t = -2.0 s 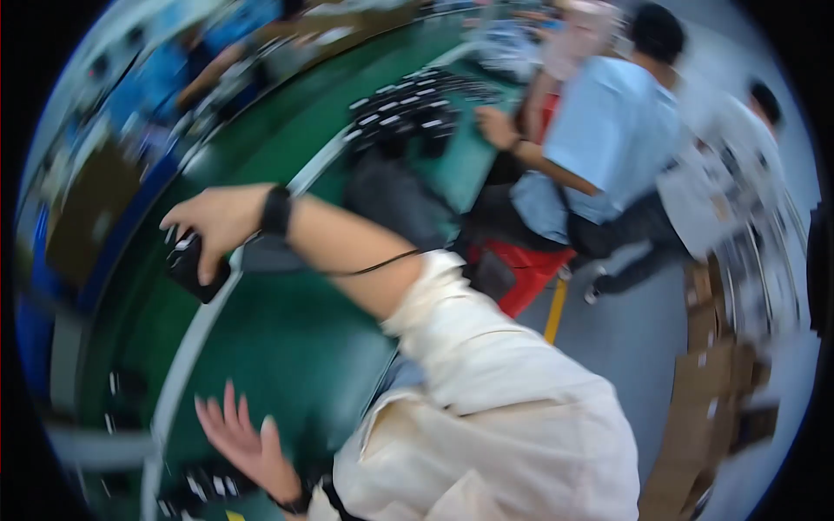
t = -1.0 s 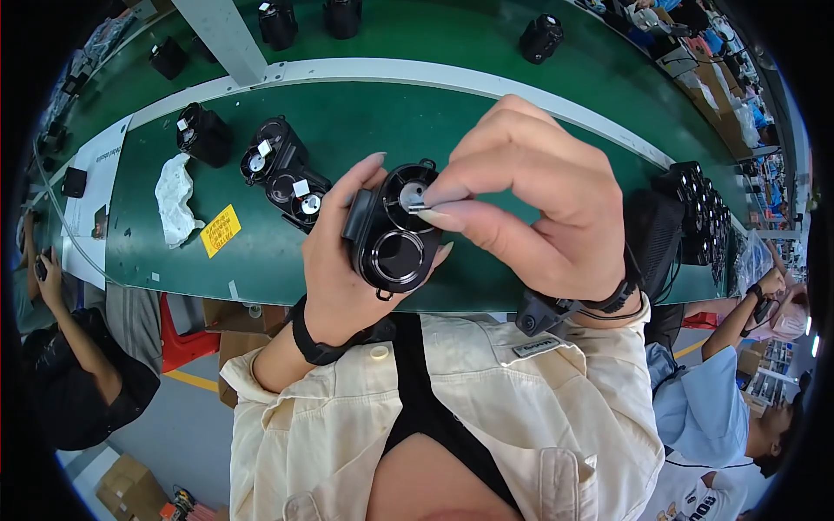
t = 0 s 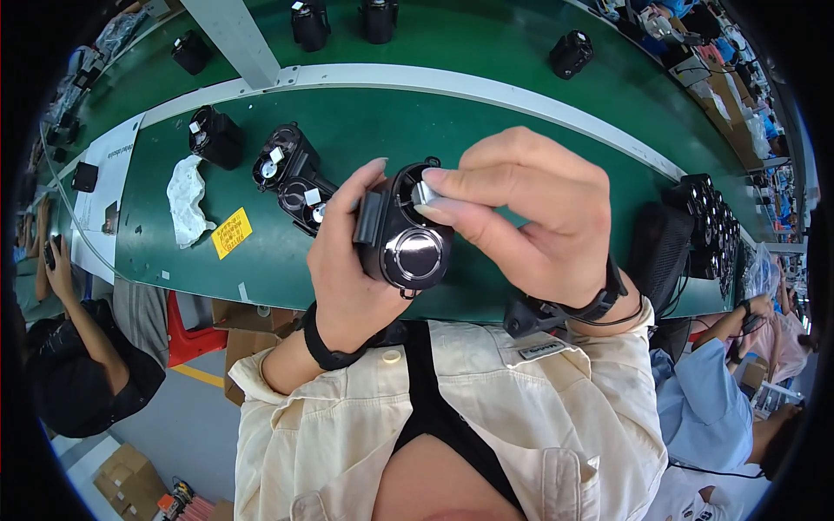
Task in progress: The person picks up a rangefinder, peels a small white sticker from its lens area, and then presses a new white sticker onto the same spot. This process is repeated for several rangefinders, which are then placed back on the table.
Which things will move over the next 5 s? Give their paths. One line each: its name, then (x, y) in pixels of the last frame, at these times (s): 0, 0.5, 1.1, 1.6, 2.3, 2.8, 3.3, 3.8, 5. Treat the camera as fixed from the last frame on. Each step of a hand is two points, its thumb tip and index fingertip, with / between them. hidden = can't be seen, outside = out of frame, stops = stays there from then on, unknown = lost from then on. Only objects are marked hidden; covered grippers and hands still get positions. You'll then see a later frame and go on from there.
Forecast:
black rangefinder: (408, 231) (418, 229) (415, 218) (430, 214) (415, 229) (421, 231) (418, 233) (412, 232) (585, 54)
black rangefinder: (379, 20) (379, 20) (379, 20) (379, 20) (379, 20) (379, 20) (379, 20) (379, 20) (484, 30)
left hand: (436, 245)/(376, 161) (427, 225)/(365, 157) (427, 223)/(357, 160) (444, 246)/(366, 163) (445, 252)/(375, 176) (443, 247)/(384, 177) (448, 256)/(367, 184) (445, 258)/(368, 176) (481, 241)/(457, 150)
right hand: (446, 211)/(443, 182) (437, 218)/(434, 184) (427, 205)/(418, 163) (433, 182)/(370, 153) (417, 199)/(352, 169) (408, 212)/(345, 169) (407, 211)/(346, 175) (395, 192)/(347, 167) (489, 21)/(509, 1)

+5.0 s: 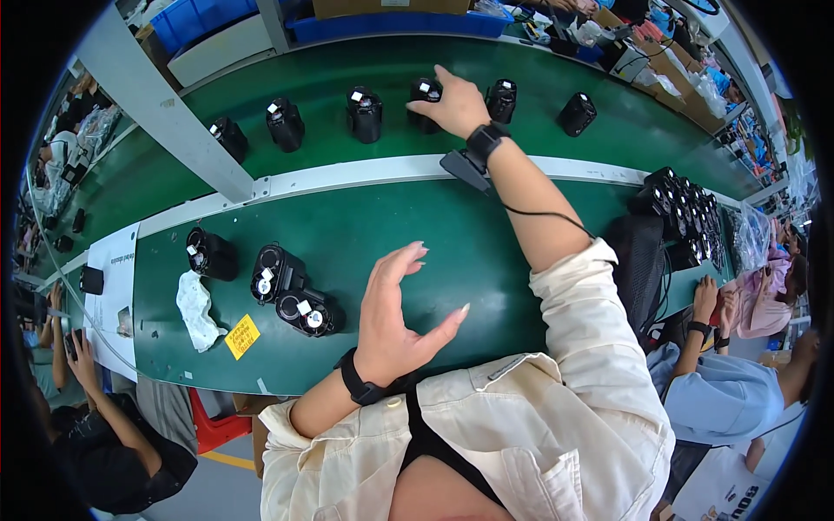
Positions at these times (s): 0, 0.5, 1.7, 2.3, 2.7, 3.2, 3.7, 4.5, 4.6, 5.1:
black rangefinder: (425, 104) (408, 297) (391, 292) (376, 294) (382, 294) (391, 297) (468, 150) (511, 121) stops
black rangefinder: (364, 113) (364, 113) (364, 113) (364, 113) (364, 113) (364, 113) (364, 113) (429, 205) (417, 283) (394, 295)
left hand: (455, 312)/(415, 243) (456, 323)/(362, 221) (432, 291)/(331, 233) (418, 283)/(322, 242) (410, 280)/(318, 245) (422, 294)/(325, 240) (441, 290)/(352, 223) (446, 296)/(356, 216) (444, 310)/(361, 216) (443, 298)/(331, 234)
right hand: (427, 94)/(441, 67) (455, 322)/(384, 236) (415, 262)/(406, 241) (392, 264)/(357, 254) (392, 267)/(353, 254) (388, 275)/(351, 261) (466, 129)/(449, 126) (450, 218)/(405, 142) (453, 303)/(373, 219) (413, 308)/(410, 280)

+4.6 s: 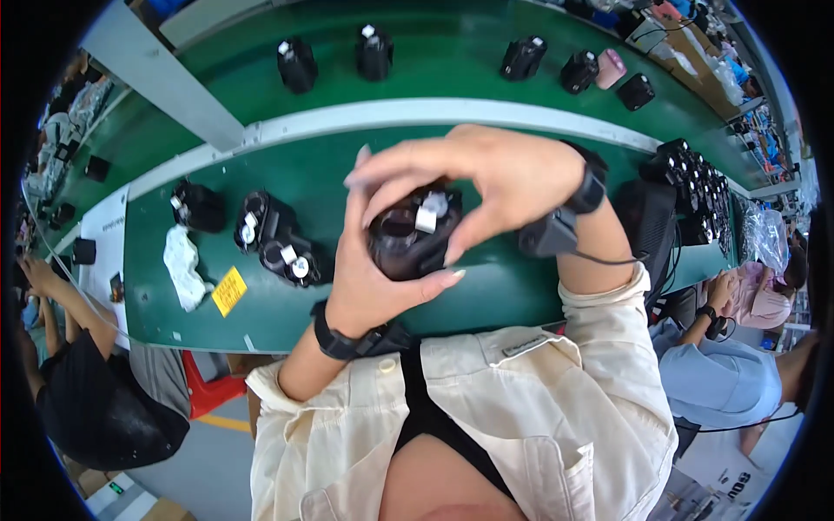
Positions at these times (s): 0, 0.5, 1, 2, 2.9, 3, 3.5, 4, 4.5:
black rangefinder: (414, 232) (383, 243) (385, 233) (368, 245) (377, 232) (382, 220) (516, 66) stops
black rangefinder: (374, 52) (374, 52) (374, 52) (374, 52) (374, 52) (374, 52) (374, 52) (436, 119) (380, 240)
left hand: (443, 264)/(356, 158) (443, 250)/(320, 175) (424, 237)/(313, 174) (413, 228)/(299, 186) (421, 240)/(302, 188) (431, 242)/(312, 181) (441, 247)/(338, 170) (445, 252)/(349, 166) (438, 263)/(336, 169)
right hand: (454, 254)/(368, 158) (408, 256)/(405, 223) (400, 205)/(401, 189) (379, 219)/(344, 177) (380, 219)/(329, 189) (391, 191)/(344, 171) (512, 39)/(520, 36) (457, 130)/(420, 71) (413, 249)/(397, 208)

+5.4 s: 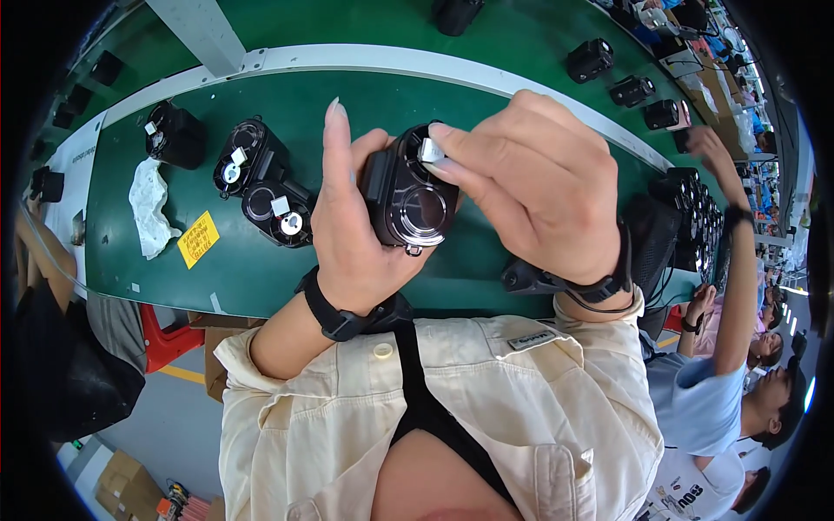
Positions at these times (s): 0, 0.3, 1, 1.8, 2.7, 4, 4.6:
black rangefinder: (413, 190) (420, 188) (422, 188) (411, 199) (404, 211) (443, 13) (483, 10)
black rangefinder: (456, 13) (456, 13) (456, 13) (456, 13) (456, 13) (456, 13) (627, 52)
left hand: (440, 204)/(337, 102) (440, 195)/(340, 98) (436, 182)/(349, 102) (439, 198)/(318, 113) (433, 196)/(304, 126) (374, 193)/(419, 149) (324, 205)/(428, 140)
right hand: (455, 166)/(449, 138) (468, 167)/(460, 134) (466, 175)/(466, 146) (418, 159)/(368, 122) (418, 171)/(359, 134) outside (565, 27)/(600, 6)

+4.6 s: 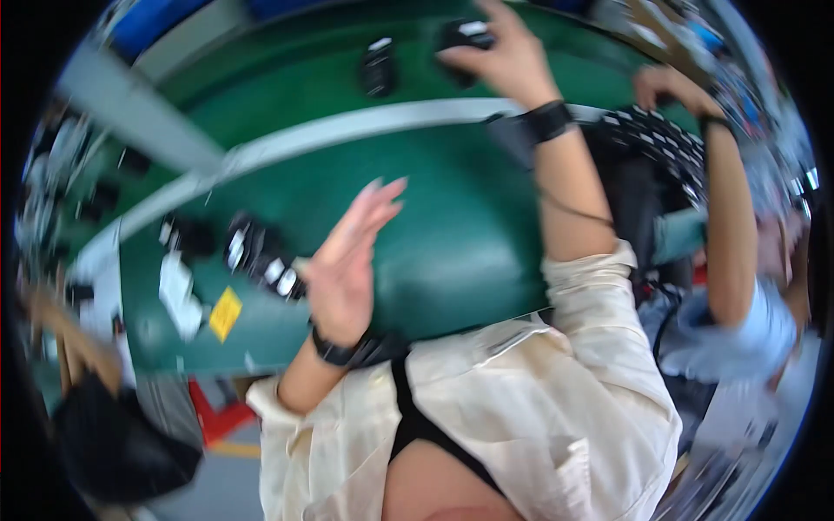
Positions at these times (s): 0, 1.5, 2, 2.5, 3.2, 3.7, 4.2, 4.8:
black rangefinder: (465, 49) (380, 326) (372, 330) (364, 325) (360, 317) (357, 309) (372, 324) (373, 320)
left hand: (294, 264)/(362, 193) (410, 326)/(318, 270) (379, 309)/(291, 291) (367, 300)/(289, 290) (361, 290)/(289, 281) (387, 299)/(294, 263) (387, 297)/(300, 270) (399, 300)/(305, 269)
right hand: (444, 48)/(468, 10) (409, 357)/(405, 322) (407, 321)/(399, 308) (412, 300)/(391, 282) (413, 294)/(386, 274) (399, 290)/(374, 246) (376, 295)/(328, 274) (383, 290)/(337, 259)

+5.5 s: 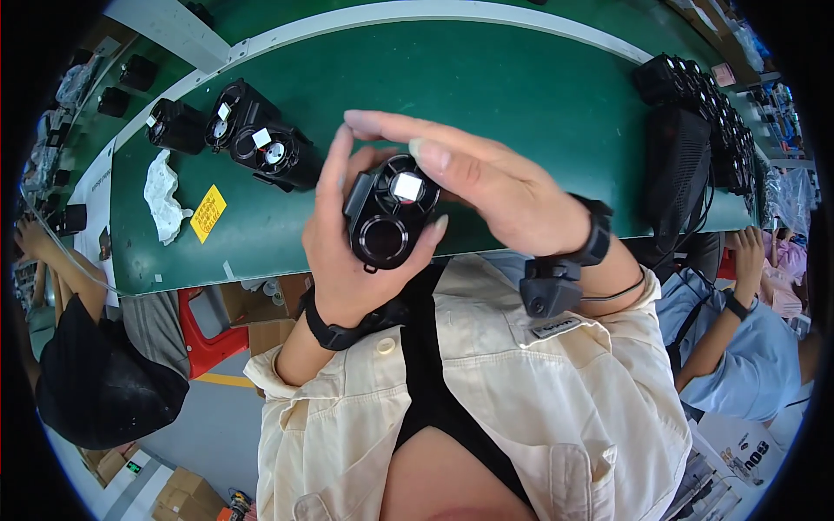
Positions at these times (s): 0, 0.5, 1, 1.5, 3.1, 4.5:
black rangefinder: (390, 212) (409, 254) (406, 266) (391, 244) outside hidden
black rangefinder: (275, 154) (275, 154) (275, 154) (275, 154) (307, 169) (365, 198)
left hand: (439, 226)/(343, 128) (450, 274)/(403, 157) (449, 271)/(406, 163) (442, 236)/(362, 138) (348, 194)/(256, 156) (413, 205)/(320, 135)
right hand: (428, 157)/(370, 124) (491, 240)/(457, 203) (500, 264)/(467, 224) (430, 200)/(384, 166) (325, 170)/(282, 103) (385, 175)/(369, 164)

